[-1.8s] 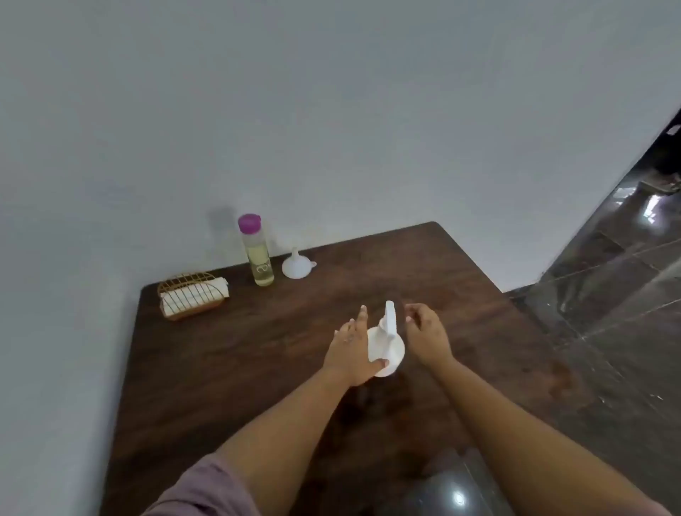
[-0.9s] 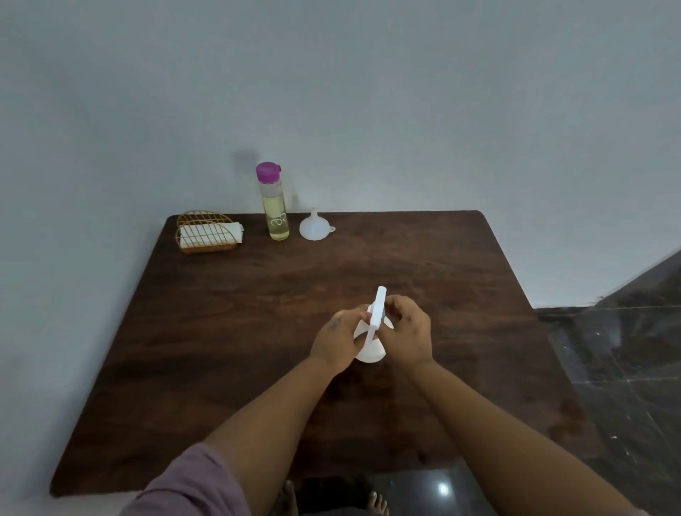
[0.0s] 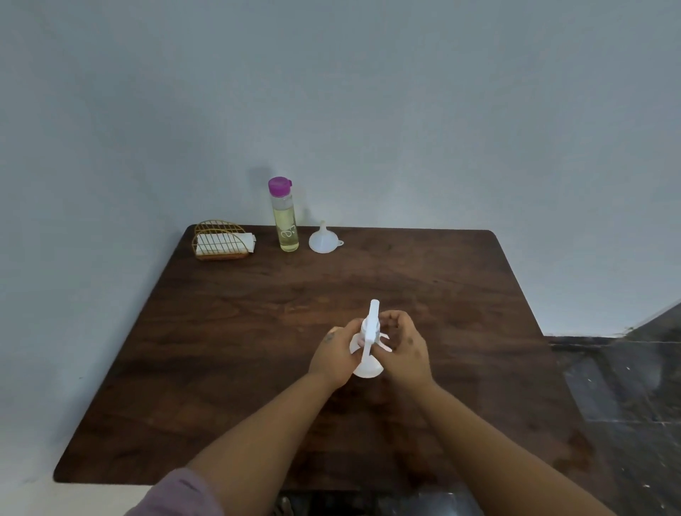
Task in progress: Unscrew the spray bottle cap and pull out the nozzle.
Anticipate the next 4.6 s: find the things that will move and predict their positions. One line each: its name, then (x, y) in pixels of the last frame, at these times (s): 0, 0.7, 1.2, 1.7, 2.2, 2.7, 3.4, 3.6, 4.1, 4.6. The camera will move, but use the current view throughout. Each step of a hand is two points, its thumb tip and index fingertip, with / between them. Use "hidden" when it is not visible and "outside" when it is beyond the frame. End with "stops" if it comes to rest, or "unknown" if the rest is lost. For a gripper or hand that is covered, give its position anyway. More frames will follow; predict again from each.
right hand: (363, 339)/(378, 321) (365, 339)/(381, 314) (365, 338)/(375, 315) (362, 341)/(369, 318) (371, 336)/(371, 319) (373, 334)/(368, 307) (369, 342)/(371, 310) (361, 338)/(368, 314) stops

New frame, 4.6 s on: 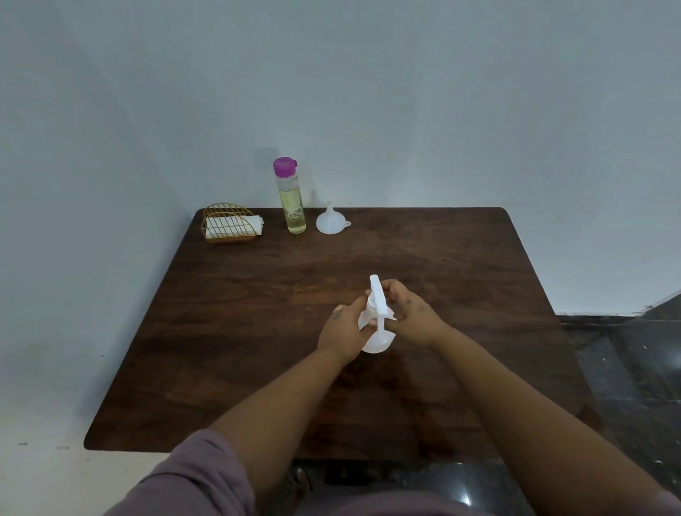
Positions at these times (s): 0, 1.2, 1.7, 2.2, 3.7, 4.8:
white trigger spray nozzle with tube: (378, 298) (392, 232) (431, 185) (471, 238) (433, 365) (438, 370)
left hand: (375, 318)/(369, 295) (380, 321)/(365, 297) (381, 321)/(364, 297) (382, 319)/(361, 296) (376, 324)/(366, 299) (353, 323)/(347, 282)
right hand: (371, 320)/(374, 293) (384, 251)/(383, 234) (420, 204)/(421, 175) (448, 250)/(462, 226) (435, 349)/(421, 353) (410, 297)/(399, 288)

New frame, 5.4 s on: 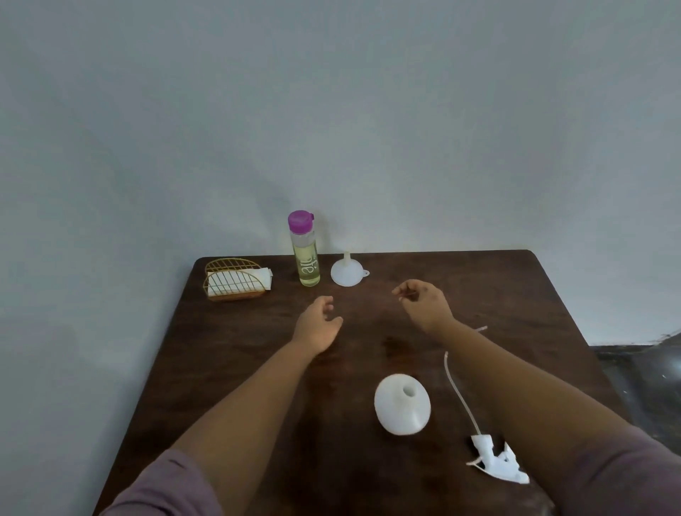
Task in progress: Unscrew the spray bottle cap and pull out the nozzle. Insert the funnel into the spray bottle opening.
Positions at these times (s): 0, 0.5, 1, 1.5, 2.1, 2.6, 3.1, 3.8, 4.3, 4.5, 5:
white plastic funnel: (347, 271) (344, 268) (352, 270) (365, 278) (399, 318) (412, 349) (412, 355) (409, 367) stops
left hand: (340, 318)/(330, 299) (335, 282)/(317, 260) (342, 272)/(324, 262) (342, 280)/(347, 277) (371, 325)/(372, 313) (387, 355)/(380, 345) (390, 365)/(383, 352) (392, 382)/(387, 360) (387, 368)/(386, 355) (387, 369)/(383, 359) (384, 366)/(380, 362)
right hand: (404, 298)/(395, 297) (374, 273)/(371, 269) (370, 272)/(368, 271) (388, 286)/(380, 286) (435, 311)/(424, 312) (449, 337)/(438, 335) (444, 349)/(436, 340) (440, 361)/(430, 353) (436, 362)/(430, 346) (440, 363)/(434, 347) (446, 358)/(441, 346)

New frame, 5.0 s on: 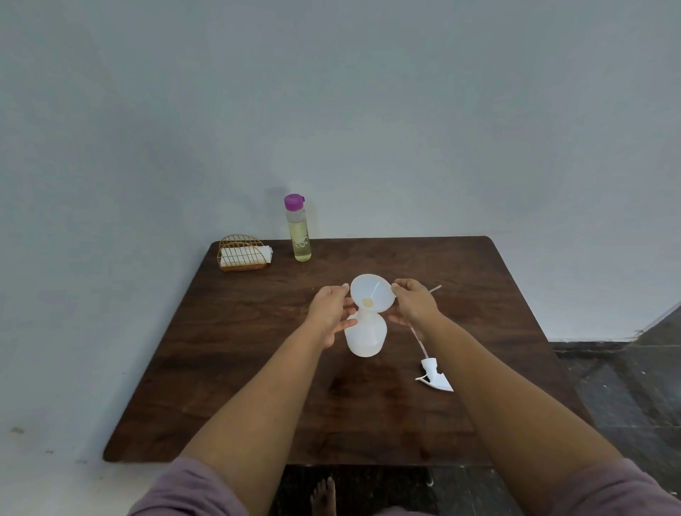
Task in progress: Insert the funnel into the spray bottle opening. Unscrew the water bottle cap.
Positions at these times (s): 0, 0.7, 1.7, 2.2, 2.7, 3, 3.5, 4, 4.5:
clear water bottle with lettering: (299, 235) (299, 235) (299, 234) (296, 247) (288, 324) (292, 341) (292, 348) stops
purple bottle cap: (294, 202) (294, 202) (294, 202) (287, 211) (278, 281) (283, 303) (272, 307) (277, 313) (271, 307)
left hand: (346, 287)/(345, 289) (296, 258)/(288, 255) (301, 217)/(290, 202) (292, 228)/(285, 213) (284, 304)/(277, 283) (291, 328)/(282, 305) (288, 332)/(285, 312) (294, 334)/(288, 314) (286, 337)/(287, 311)
right hand: (394, 286)/(394, 283) (364, 253)/(372, 241) (297, 216)/(306, 198) (286, 225)/(295, 210) (280, 300)/(289, 275) (283, 326)/(293, 297) (263, 310)/(280, 302) (285, 317)/(275, 303) (258, 309)/(282, 305)

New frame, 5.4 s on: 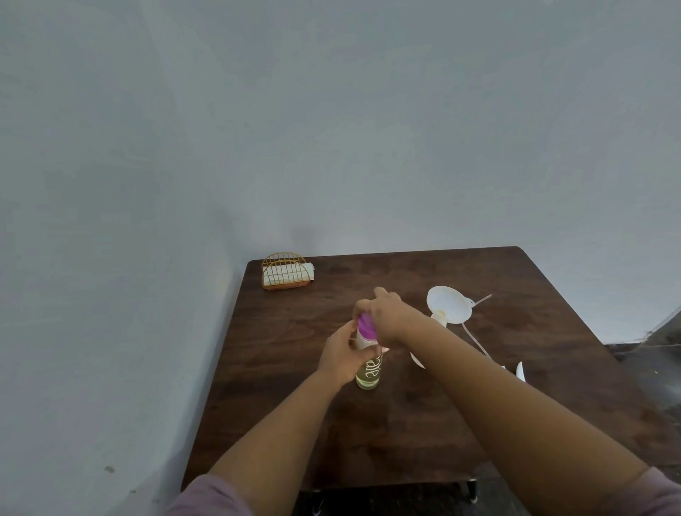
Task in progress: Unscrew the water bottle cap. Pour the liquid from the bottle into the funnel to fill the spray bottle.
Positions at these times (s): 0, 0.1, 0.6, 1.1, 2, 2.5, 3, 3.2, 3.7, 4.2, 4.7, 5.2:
clear water bottle with lettering: (368, 363) (367, 362) (367, 366) (366, 365) (367, 364) (368, 362) (369, 349) (367, 348) (368, 349) (376, 351) (449, 371) (513, 353)
purple bottle cap: (367, 326) (365, 320) (360, 325) (361, 322) (362, 320) (366, 324) (410, 343) (456, 380) (498, 409) stops
left hand: (382, 351)/(371, 323) (385, 349)/(371, 322) (379, 353)/(370, 325) (381, 354)/(368, 320) (380, 350)/(368, 317) (382, 350)/(369, 320) (393, 349)/(369, 328) (391, 357)/(366, 333) (386, 358)/(369, 337) (393, 355)/(377, 337) (442, 375)/(443, 364) (457, 327)/(445, 324)
right hand: (377, 341)/(353, 313) (351, 329)/(350, 299) (350, 331)/(350, 303) (356, 330)/(353, 303) (347, 330)/(361, 310) (384, 339)/(354, 317) (394, 357)/(416, 331) (441, 389)/(456, 367) (477, 413)/(501, 397) (479, 374)/(489, 354) (425, 350)/(445, 328) (486, 336)/(495, 310)

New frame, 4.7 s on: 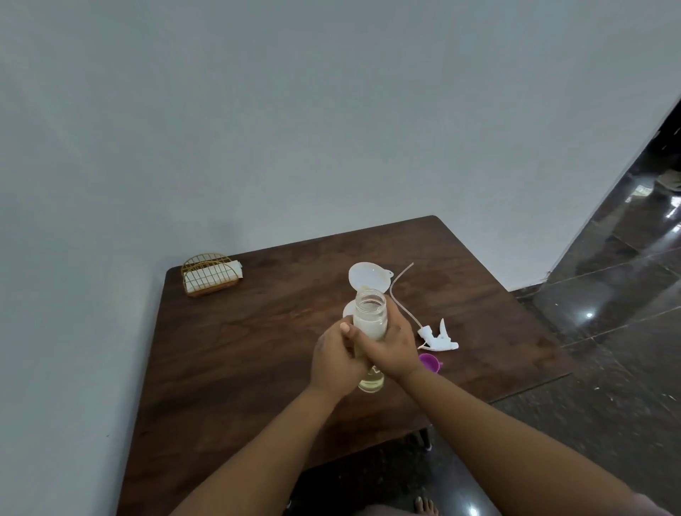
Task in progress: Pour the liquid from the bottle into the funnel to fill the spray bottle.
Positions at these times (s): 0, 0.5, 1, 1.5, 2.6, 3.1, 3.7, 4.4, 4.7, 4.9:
clear water bottle with lettering: (370, 340) (424, 312) (421, 266) (412, 258) (419, 255) stops
left hand: (366, 346)/(366, 335) (376, 298)/(365, 298) (353, 274)/(347, 279) (352, 283)/(354, 284) (350, 278)/(352, 278) stops
right hand: (345, 326)/(362, 301) (401, 301)/(406, 276) (403, 276)/(408, 259) (392, 275)/(392, 253) (398, 277)/(393, 257) (392, 276)/(389, 255) stops

